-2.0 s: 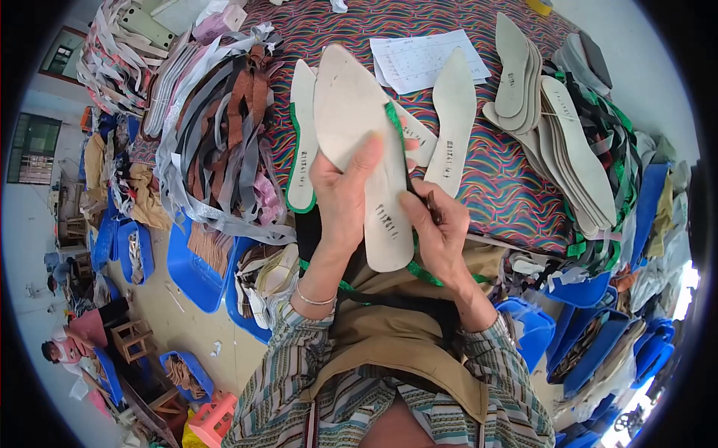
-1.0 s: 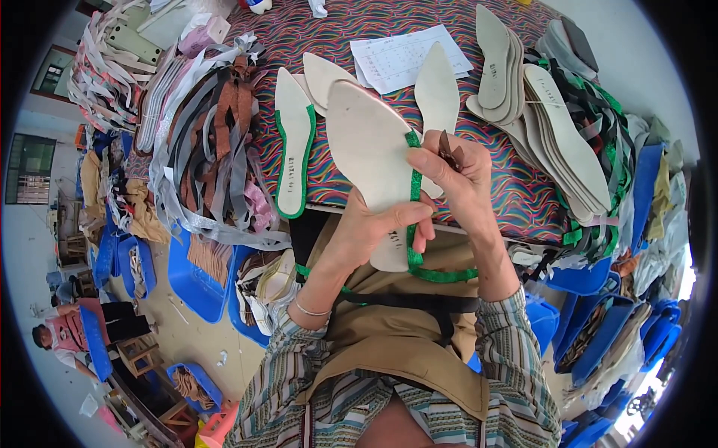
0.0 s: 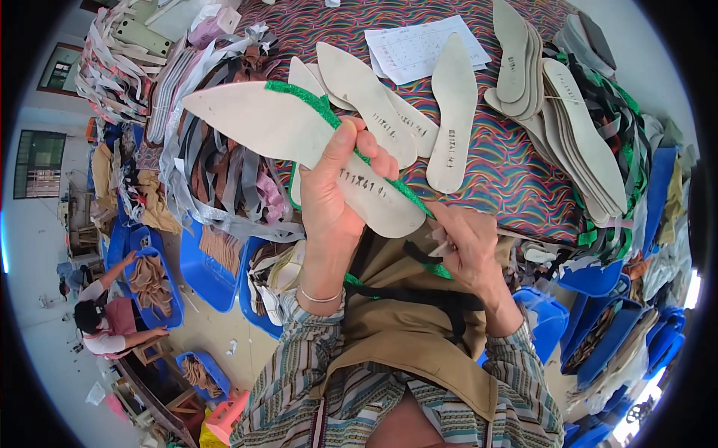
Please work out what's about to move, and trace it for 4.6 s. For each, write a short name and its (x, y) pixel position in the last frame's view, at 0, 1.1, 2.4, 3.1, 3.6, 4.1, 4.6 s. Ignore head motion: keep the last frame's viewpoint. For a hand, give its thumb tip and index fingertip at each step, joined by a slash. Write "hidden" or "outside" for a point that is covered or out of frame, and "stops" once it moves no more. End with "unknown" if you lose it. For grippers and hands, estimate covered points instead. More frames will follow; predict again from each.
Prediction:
cream pointed insole: (312, 146) (390, 221) (383, 219) (346, 178) (328, 166) (336, 143) (349, 172)
brown thread snips: (442, 241) (490, 186) (457, 225) (497, 202) (616, 177) (523, 162) (402, 156)
green glitter strip with black backing: (426, 215) (438, 218) (415, 233) (448, 207) (528, 179) (500, 119) (504, 126)
left hand: (342, 126)/(358, 125) (388, 245)/(384, 219) (365, 157)/(404, 160) (372, 172)/(387, 164) (313, 127)/(320, 122) (319, 111)/(334, 110) (331, 133)/(339, 129)
right hand: (441, 231)/(427, 206) (462, 229)/(458, 202) (418, 239)/(418, 235) (458, 204)/(459, 198) (583, 187)/(581, 173) (469, 145)/(444, 149) (418, 162)/(403, 169)

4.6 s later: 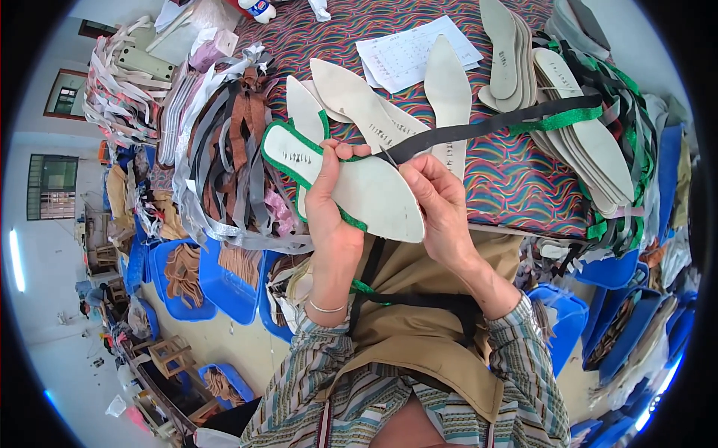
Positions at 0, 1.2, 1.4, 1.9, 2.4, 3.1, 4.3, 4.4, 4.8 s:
cream pointed insole: (346, 185) (369, 191) (379, 196) (403, 212) (409, 233) (397, 225) (296, 150) stops
brown thread snips: (395, 166) (443, 206) (445, 198) (449, 179) (435, 101) (458, 143) (451, 157) (451, 159) (455, 197)
green glitter strip with black backing: (488, 125) (502, 129) (502, 129) (502, 129) (502, 129) (502, 129) (523, 121) (526, 124) (495, 175)
left hand: (324, 149)/(333, 145) (397, 187)/(390, 165) (410, 210)/(407, 183) (421, 224)/(423, 209) (413, 244)/(447, 228) (370, 170)/(449, 200) (355, 165)/(348, 150) (380, 175)/(378, 157) (396, 165)/(405, 152)
right hand: (409, 170)/(397, 178) (421, 209)/(434, 218) (427, 203)/(439, 212) (416, 189)/(421, 192) (424, 113)/(421, 135) (428, 153)/(424, 169) (467, 159)/(457, 145) (469, 161)/(460, 145) (449, 201)/(451, 177)

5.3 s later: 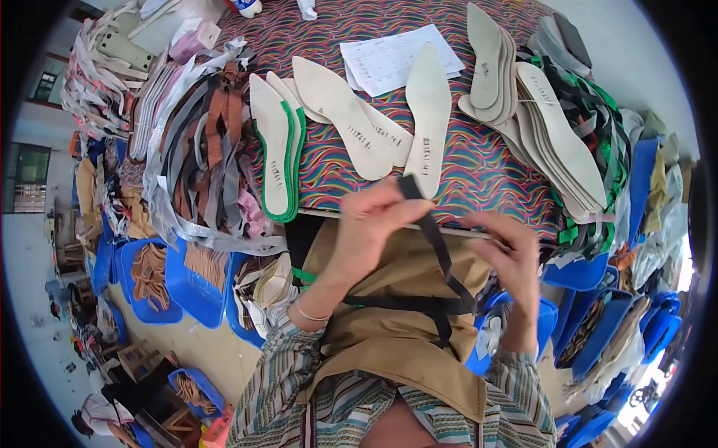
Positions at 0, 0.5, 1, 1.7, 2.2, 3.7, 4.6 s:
cream pointed insole: (343, 115) (346, 104) (315, 86) (330, 178) (349, 196) (358, 202) (363, 202)
brown thread snips: (423, 161) (410, 130) (416, 147) (425, 183) (431, 179) (448, 179) (444, 187)
green glitter strip with black backing: (440, 249) (442, 225) (445, 234) (383, 165) (392, 166) (409, 217) (404, 210)
left hand: (409, 202)/(408, 211) (386, 128)/(338, 93) (332, 138)/(312, 70) (336, 197)/(366, 181) (361, 187)/(364, 170) (367, 196)/(368, 177) (374, 202)/(376, 186)
right hand: (471, 243)/(471, 225) (409, 138)/(412, 140) (416, 146)/(415, 138) (395, 177)/(383, 168) (402, 179)/(390, 155) (408, 180)/(401, 163) (408, 179)/(403, 171)

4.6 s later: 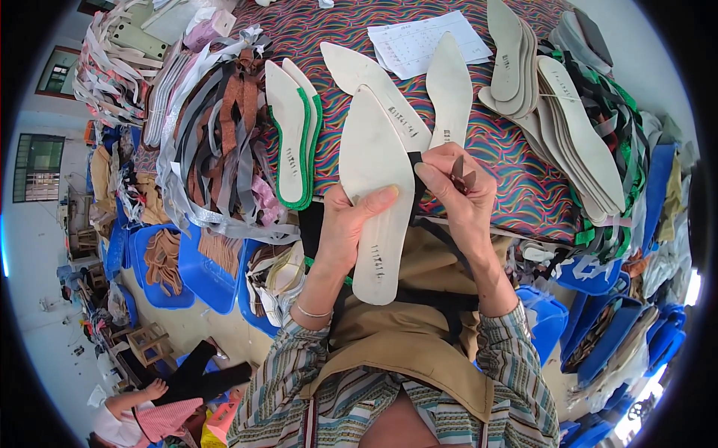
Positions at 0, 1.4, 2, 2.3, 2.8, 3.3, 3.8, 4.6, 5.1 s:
cream pointed insole: (377, 193) (362, 155) (371, 154) (392, 162) (316, 134) (326, 160) (384, 200) (374, 223) (394, 219)
brown thread snips: (461, 179) (436, 194) (459, 155) (464, 143) hidden hidden hidden (539, 166) (471, 203)
green glitter strip with black backing: (418, 202) (406, 164) (415, 159) (430, 200) (412, 202) (429, 188) (442, 188) (463, 198) (423, 204)
left hand: (389, 193)/(391, 177) (379, 134)/(393, 123) (422, 192)/(430, 183) (441, 209)/(441, 197) (357, 124)/(367, 118) (362, 139)/(384, 141) (399, 208)/(401, 168) (383, 235)/(381, 219) (406, 182)/(420, 167)
right hand: (424, 170)/(418, 162) (410, 189)/(406, 179) (427, 166)/(423, 156) (421, 155)/(427, 159) (415, 226)/(413, 199) (423, 209)/(421, 197) (446, 201)/(442, 188) (491, 186)/(496, 179) (423, 213)/(432, 216)

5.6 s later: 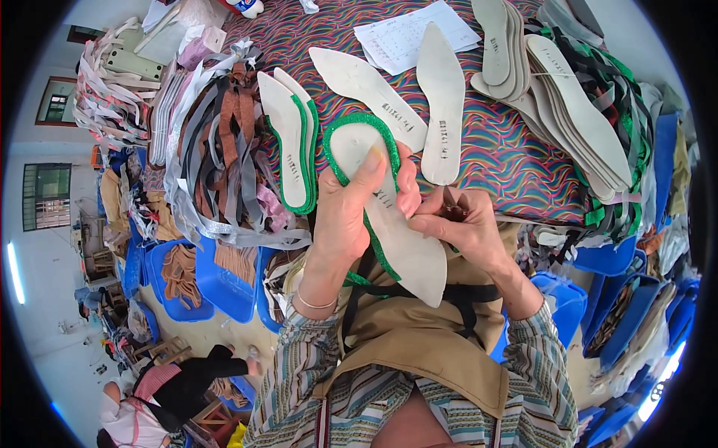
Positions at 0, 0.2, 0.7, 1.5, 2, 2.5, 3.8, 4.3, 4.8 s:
cream pointed insole: (384, 208) (393, 195) (344, 177) (356, 165) (345, 172) (354, 179) (354, 171) (366, 176) (409, 204)
brown thread snips: (453, 207) (455, 200) (485, 190) (433, 181) (398, 176) (403, 166) (453, 193) (450, 161) (445, 125)
green glitter strip with black backing: (402, 185) (413, 193) (432, 196) (435, 132) (423, 143) (432, 124) (363, 135) stops
left hand: (365, 156)/(402, 146) (388, 168)/(410, 147) (362, 186)/(385, 172) (325, 127)/(339, 123) (313, 135)/(327, 133) (313, 145)/(328, 142) (381, 163)/(379, 141) (391, 170)/(393, 180) (437, 209)/(439, 209)
right hand: (414, 227)/(419, 224) (415, 209)/(420, 206) (441, 206)/(436, 190) (539, 109)/(523, 96) (408, 156)/(391, 166) (415, 156)/(406, 163) (419, 192)/(435, 199) (428, 207)/(442, 215) (411, 140)/(421, 143)

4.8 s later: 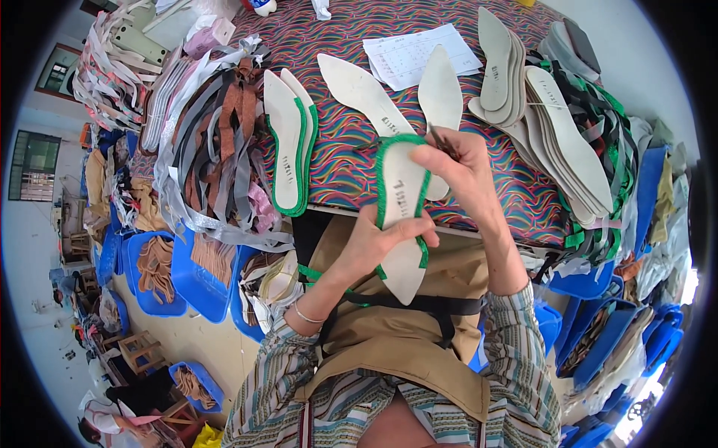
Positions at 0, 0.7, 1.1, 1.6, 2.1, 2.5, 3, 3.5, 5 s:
cream pointed insole: (401, 215) (409, 208) (396, 208) (380, 216) (282, 142) (297, 133) (317, 131) stops
brown thread snips: (442, 143) (453, 123) (452, 129) (461, 139) (452, 180) (444, 209) (434, 241) (321, 267) hidden
green glitter strip with black backing: (368, 144) (368, 144) (368, 144) (381, 142) (391, 141) (436, 162) (414, 221) (316, 273) (299, 242)
long black and green strip: (381, 299) (381, 299) (381, 299) (381, 299) (381, 299) (381, 299) (381, 299) (380, 297) (356, 291)
left hand: (426, 222)/(428, 222) (395, 179)/(445, 197) (388, 170)/(435, 188) (387, 194)/(396, 168) (300, 155)/(269, 141) (324, 138)/(285, 114) (285, 186)/(279, 169) (317, 280)/(321, 279) (310, 227)/(334, 197)
right hand: (409, 154)/(418, 159) (431, 123)/(430, 137) (422, 133)/(434, 150) (434, 140)/(440, 162) (426, 140)/(431, 137) (471, 154)/(467, 146) (446, 242)/(433, 225) (336, 273)/(344, 269) (390, 257)/(384, 240)

